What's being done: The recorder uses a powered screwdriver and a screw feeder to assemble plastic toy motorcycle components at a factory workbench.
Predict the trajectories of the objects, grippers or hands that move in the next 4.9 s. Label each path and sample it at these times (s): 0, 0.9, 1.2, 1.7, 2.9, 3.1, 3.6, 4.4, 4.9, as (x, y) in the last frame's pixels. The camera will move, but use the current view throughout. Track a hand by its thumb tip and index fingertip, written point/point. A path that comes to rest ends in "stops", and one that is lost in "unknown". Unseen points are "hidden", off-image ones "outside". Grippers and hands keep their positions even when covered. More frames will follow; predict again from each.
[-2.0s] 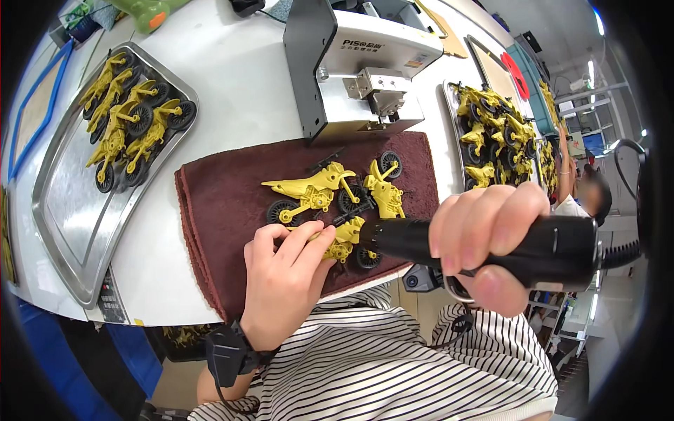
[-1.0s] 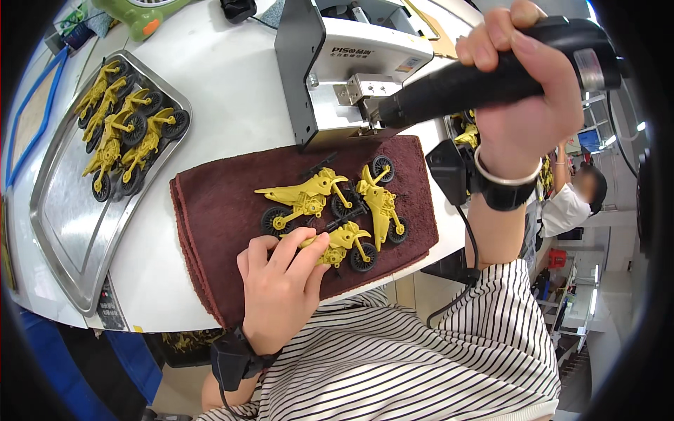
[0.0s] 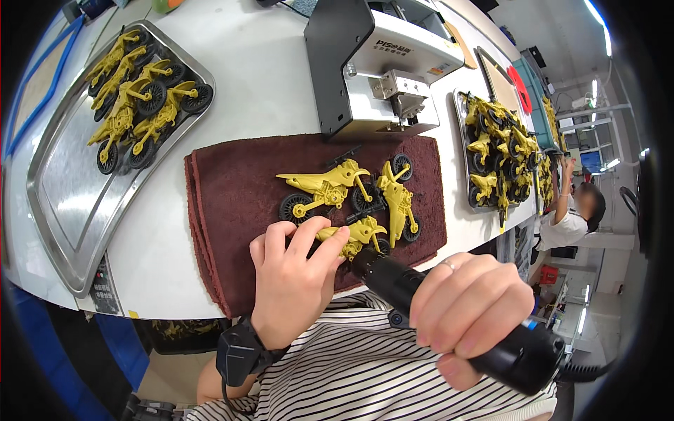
black electric screwdriver: (458, 319) (533, 118) (511, 265) (492, 290) (494, 273) (469, 291) (427, 306) (520, 93) (476, 228)
right hand: (437, 357)/(472, 340) (577, 117)/(567, 80) (525, 306)/(554, 263) (482, 324)/(512, 302) (543, 324)/(579, 263) (497, 355)/(544, 306) (420, 362)/(454, 341) (571, 85)/(562, 56) (532, 268)/(556, 209)

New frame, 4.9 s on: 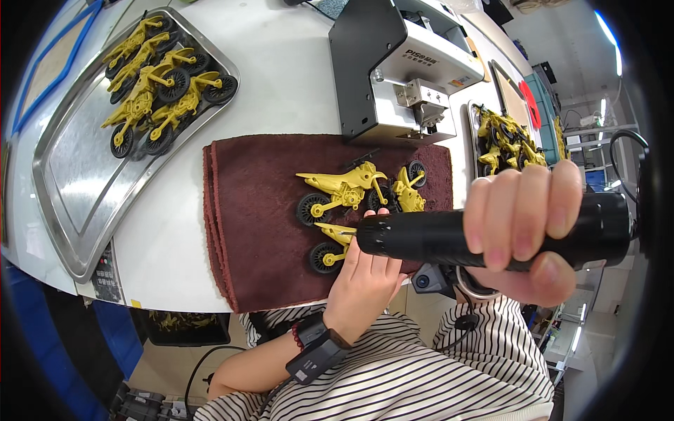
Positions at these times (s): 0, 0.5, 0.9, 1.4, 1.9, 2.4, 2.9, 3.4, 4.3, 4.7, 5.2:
black electric screwdriver: (493, 234) (468, 207) (548, 234) (539, 120) (486, 205) (449, 231) (557, 127) (536, 149) (445, 80) (559, 223) (513, 253)
yellow toy motorcycle: (337, 241) (337, 241) (337, 241) (337, 241) (337, 241) (337, 241) (337, 241) (337, 241) (337, 241) (337, 241) (363, 224)
yellow toy motorcycle: (342, 187) (342, 187) (342, 187) (342, 187) (342, 187) (342, 187) (342, 187) (342, 187) (342, 187) (342, 187) (373, 204)
left hand: (398, 274)/(392, 232) (395, 269)/(397, 239) (390, 267)/(385, 223) (408, 242)/(394, 180) (406, 229)/(396, 178) (406, 218)/(394, 177) unknown
right hand: (541, 272)/(564, 219) (446, 264)/(472, 188) (611, 261)/(623, 227) (581, 115)/(576, 85) (532, 254)/(552, 181) (428, 285)/(481, 211) (630, 149)/(628, 119) (595, 150)/(589, 111) (364, 99)/(384, 44) (599, 250)/(609, 221) (528, 261)/(533, 241)

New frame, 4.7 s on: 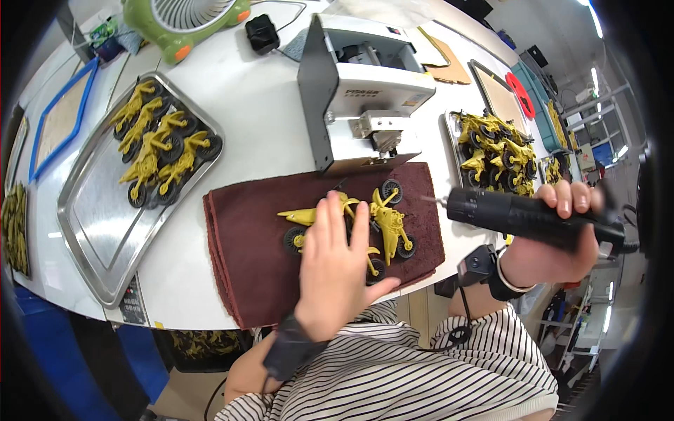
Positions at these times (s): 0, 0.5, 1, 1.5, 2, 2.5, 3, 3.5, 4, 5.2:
black electric screwdriver: (532, 219) (501, 254) (495, 256) (497, 245) (487, 253) (484, 251) (486, 253) (490, 253) (489, 254) (499, 253)
yellow toy motorcycle: (371, 261) (335, 247) (367, 270) hidden hidden hidden hidden hidden hidden hidden
yellow toy motorcycle: (307, 219) (340, 229) (368, 258) hidden hidden hidden hidden hidden hidden hidden
yellow toy motorcycle: (390, 223) (390, 223) (382, 247) hidden hidden hidden hidden hidden hidden hidden
yellow toy motorcycle: (182, 163) (182, 163) (182, 163) (182, 163) (182, 163) (193, 152) (179, 143) (349, 262) (353, 241) (373, 251)
yellow toy motorcycle: (147, 160) (147, 160) (147, 160) (147, 160) (156, 148) (170, 152) (146, 151) (315, 221) (329, 198) (325, 202)
yellow toy motorcycle: hidden hidden hidden hidden hidden (158, 123) (165, 132) (332, 275) (335, 251) (397, 196)
left hand: (387, 275)/(364, 211) (339, 249)/(322, 222) (345, 268)/(372, 227) (180, 368)/(135, 350) (175, 171)/(139, 139) (193, 179)/(162, 146) (174, 176)/(166, 141) (315, 247)/(324, 242) (311, 246)/(335, 219) (408, 204)/(387, 183)
right hand: (583, 238)/(592, 204) (517, 259)/(523, 238) (514, 257)/(519, 237) (521, 242)/(523, 221) (504, 253)/(509, 228) (506, 250)/(509, 228) (503, 257)/(509, 236) (505, 259)/(510, 238) (504, 261)/(510, 240) (515, 263)/(523, 241)

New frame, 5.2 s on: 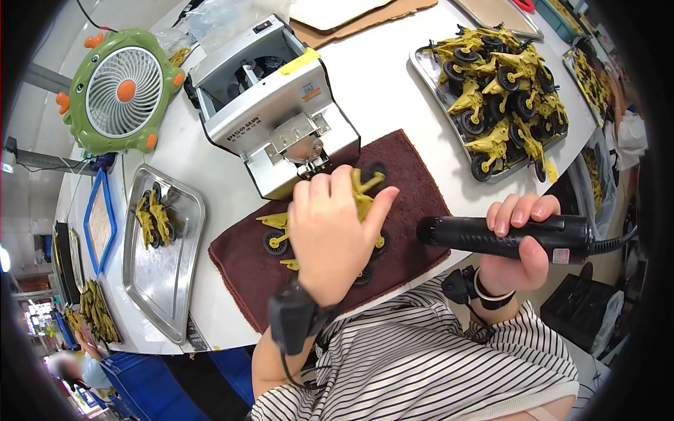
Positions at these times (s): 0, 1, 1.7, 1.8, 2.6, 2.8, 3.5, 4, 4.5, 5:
black electric screwdriver: (503, 236) (471, 220) (496, 186) (503, 152) (281, 114) (365, 147) (405, 128) (405, 116) (340, 143) (384, 197)
yellow toy motorcycle: (363, 192) (365, 217) stops
left hand: (380, 195)/(349, 181) (361, 271)/(356, 222) (377, 296)/(390, 244) (378, 296)/(392, 242) (371, 291)/(389, 240) (375, 292)/(389, 237) (374, 276)/(383, 220) stops
right hand: (527, 249)/(540, 209) (475, 235)/(500, 191) (566, 198)/(566, 135) (611, 149)/(592, 78) (224, 45)/(235, 20) (376, 114)/(364, 47) (395, 117)/(391, 75) (533, 55)/outside (371, 89)/(319, 27) (398, 205)/(410, 146)

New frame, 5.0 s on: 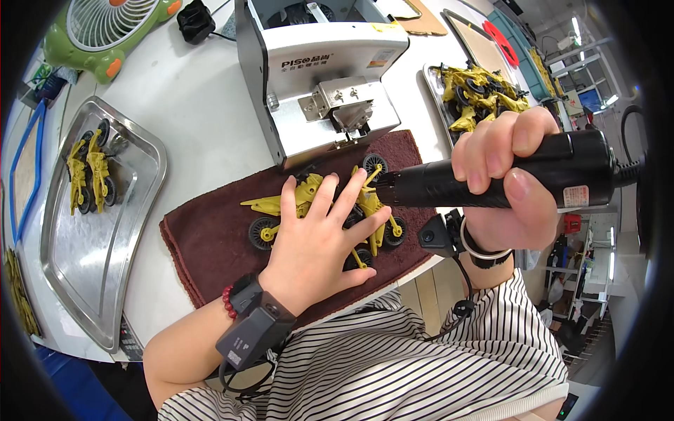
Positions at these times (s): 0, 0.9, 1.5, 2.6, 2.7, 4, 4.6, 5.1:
black electric screwdriver: (495, 177) (528, 95) (515, 20) (514, 155) (515, 163) (495, 100) (515, 195) (503, 187)

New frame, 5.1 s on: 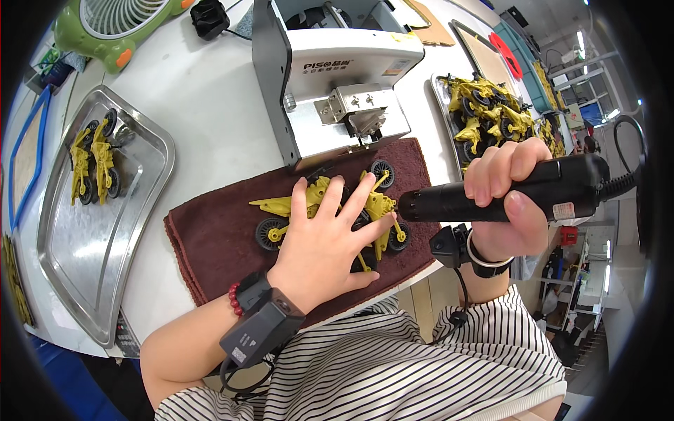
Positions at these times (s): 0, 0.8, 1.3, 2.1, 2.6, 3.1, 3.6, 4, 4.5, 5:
black electric screwdriver: (503, 195) (493, 99) (520, 243) (514, 240) (494, 86) (522, 224) (486, 271) (486, 269) (507, 103) (512, 189)
right hand: (513, 201)/(520, 164) (565, 86)/(539, 33) (555, 272)/(570, 229) (550, 269)/(567, 234) (585, 82)/(562, 35) (584, 263)/(602, 204) (479, 304)/(505, 267) (490, 317)/(520, 282) (591, 95)/(565, 39) (587, 208)/(588, 156)

